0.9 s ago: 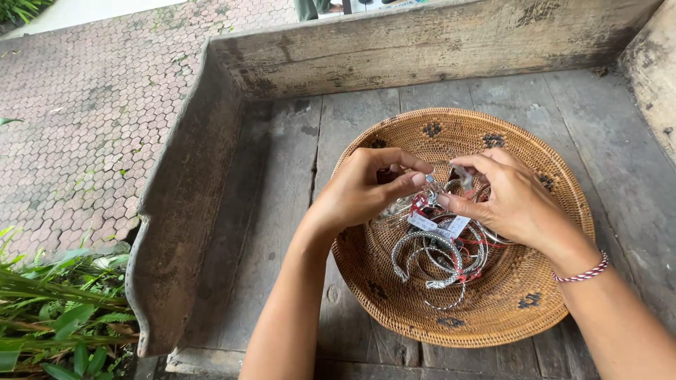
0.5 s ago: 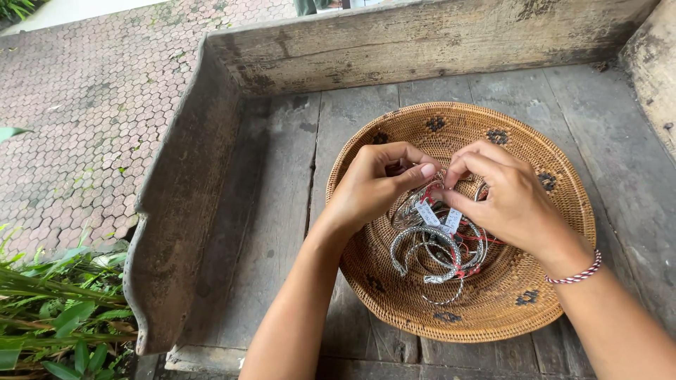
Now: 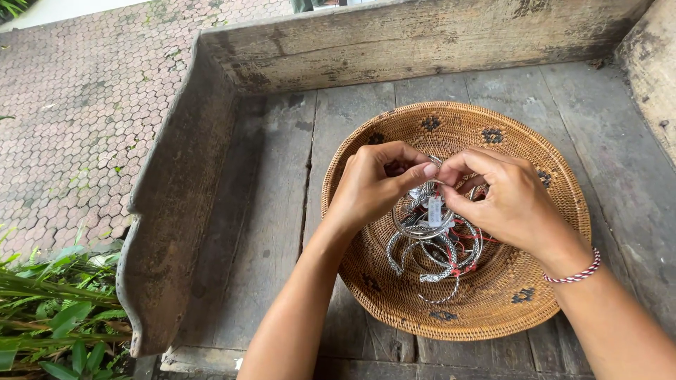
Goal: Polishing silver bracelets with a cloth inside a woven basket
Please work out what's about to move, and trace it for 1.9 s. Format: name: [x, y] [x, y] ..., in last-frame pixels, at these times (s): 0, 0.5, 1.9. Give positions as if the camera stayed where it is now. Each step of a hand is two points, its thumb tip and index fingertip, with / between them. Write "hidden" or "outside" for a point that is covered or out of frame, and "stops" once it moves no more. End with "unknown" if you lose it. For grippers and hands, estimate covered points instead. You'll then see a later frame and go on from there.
bunch of silver bangles: [425, 208] [457, 191] [474, 179]
dark purple polishing cloth: [396, 167] hidden [449, 150]
left hand: [437, 171]/[430, 175] [390, 161]/[391, 161] [474, 180]/[468, 131]
right hand: [446, 190]/[440, 179] [460, 165]/[454, 158] [464, 170]/[447, 144]

